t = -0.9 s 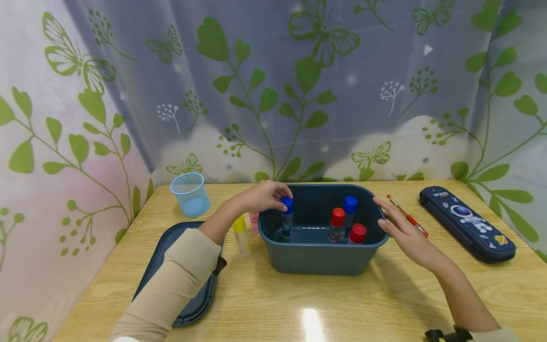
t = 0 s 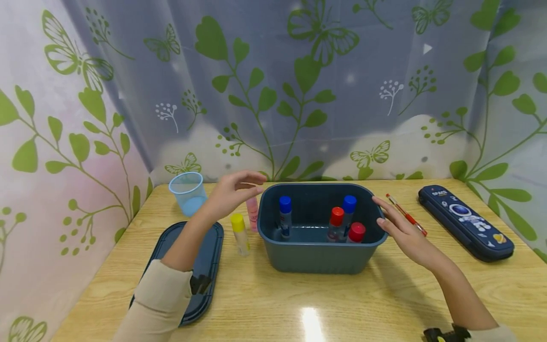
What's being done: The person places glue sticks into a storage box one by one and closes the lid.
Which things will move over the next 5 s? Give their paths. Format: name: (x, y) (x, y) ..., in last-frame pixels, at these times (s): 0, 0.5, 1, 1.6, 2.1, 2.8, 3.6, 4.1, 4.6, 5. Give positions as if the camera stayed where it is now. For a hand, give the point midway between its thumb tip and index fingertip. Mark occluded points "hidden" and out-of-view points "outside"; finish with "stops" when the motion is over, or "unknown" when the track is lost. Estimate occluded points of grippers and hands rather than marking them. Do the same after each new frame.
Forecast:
yellow-capped glue stick: (241, 235) (241, 235) (241, 235) (241, 226) (240, 204) (249, 178) (287, 189) (305, 200) (310, 212) (313, 220)
left hand: (265, 185) (241, 209) (243, 217) (243, 206) (242, 182) (252, 156) (290, 166) (307, 179) (314, 193) (316, 202)

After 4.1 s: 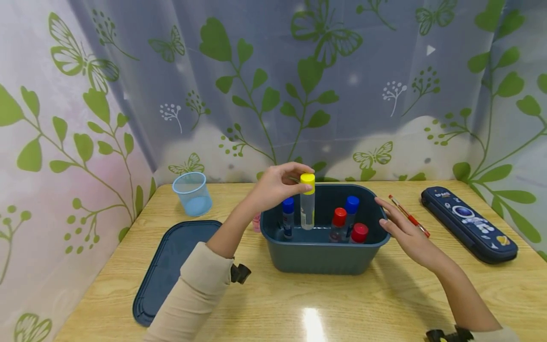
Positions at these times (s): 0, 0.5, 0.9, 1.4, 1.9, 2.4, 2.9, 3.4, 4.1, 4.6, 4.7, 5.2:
yellow-capped glue stick: (308, 201) (313, 213) (316, 221) (315, 225) (314, 227) stops
pink glue stick: (256, 223) (256, 223) (256, 223) (256, 223) (256, 223) (256, 223) (256, 223) (256, 223) (256, 223) (256, 223) (256, 223) (256, 212)
left hand: (310, 180) (317, 194) (319, 203) (319, 210) (317, 213) (316, 214) (315, 215) (313, 210) (267, 173) (256, 190) stops

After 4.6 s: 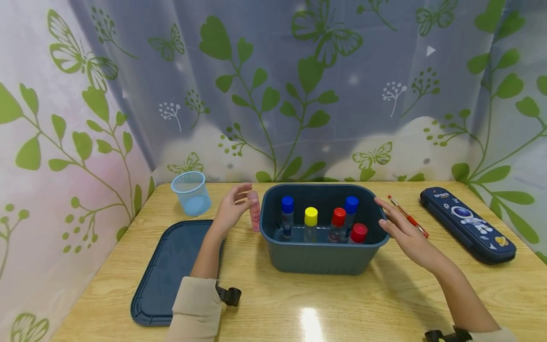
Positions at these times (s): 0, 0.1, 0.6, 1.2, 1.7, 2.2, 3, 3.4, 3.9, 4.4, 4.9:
pink glue stick: (255, 211) (255, 211) (255, 211) (252, 199) (250, 184) (252, 173) (276, 192) (281, 206) (285, 220) (285, 226) (286, 228)
left hand: (256, 190) (255, 192) (256, 194) (253, 179) (252, 162) (254, 151) (276, 168) (283, 184) (287, 203) (288, 212) (288, 217)

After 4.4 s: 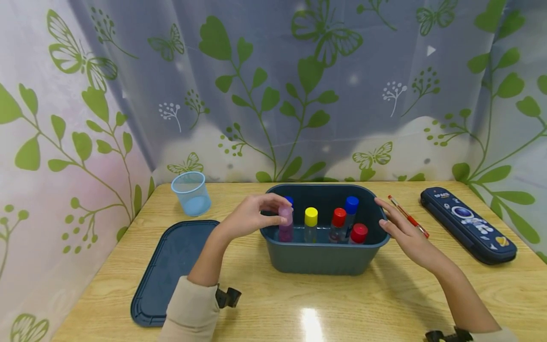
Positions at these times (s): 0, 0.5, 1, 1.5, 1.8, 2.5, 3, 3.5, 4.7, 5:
left hand: (288, 212) (288, 217) (288, 222) (288, 225) (288, 225) (289, 221) (260, 213) (201, 236) (152, 274) (150, 277)

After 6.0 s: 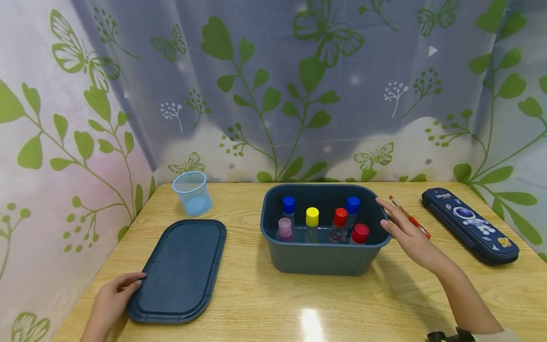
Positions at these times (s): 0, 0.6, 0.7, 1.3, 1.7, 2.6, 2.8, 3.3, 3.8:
dark blue box lid: (180, 270) (179, 267) (179, 267) (178, 264) (179, 259) (187, 242) (188, 238) (197, 224) (221, 215)
left hand: (150, 272) (149, 267) (150, 265) (153, 260) (152, 255) (155, 242) (155, 237) (163, 221) (185, 206)

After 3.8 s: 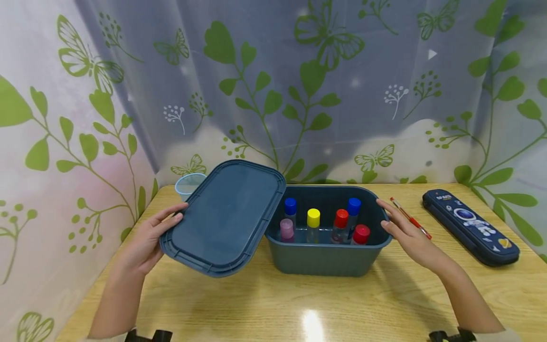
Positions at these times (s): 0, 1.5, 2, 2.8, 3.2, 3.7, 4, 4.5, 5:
dark blue box lid: (225, 216) (289, 199) (301, 200) (325, 185) (329, 185) (329, 185) (326, 185) (324, 185) (323, 180)
left hand: (189, 208) (248, 181) (260, 176) (260, 179) (264, 182) (267, 180) (264, 178) (264, 178) (259, 174)
right hand: (374, 208) (338, 164) (339, 169) (368, 169) (373, 173) (374, 177) (373, 179) (376, 173) (380, 177)

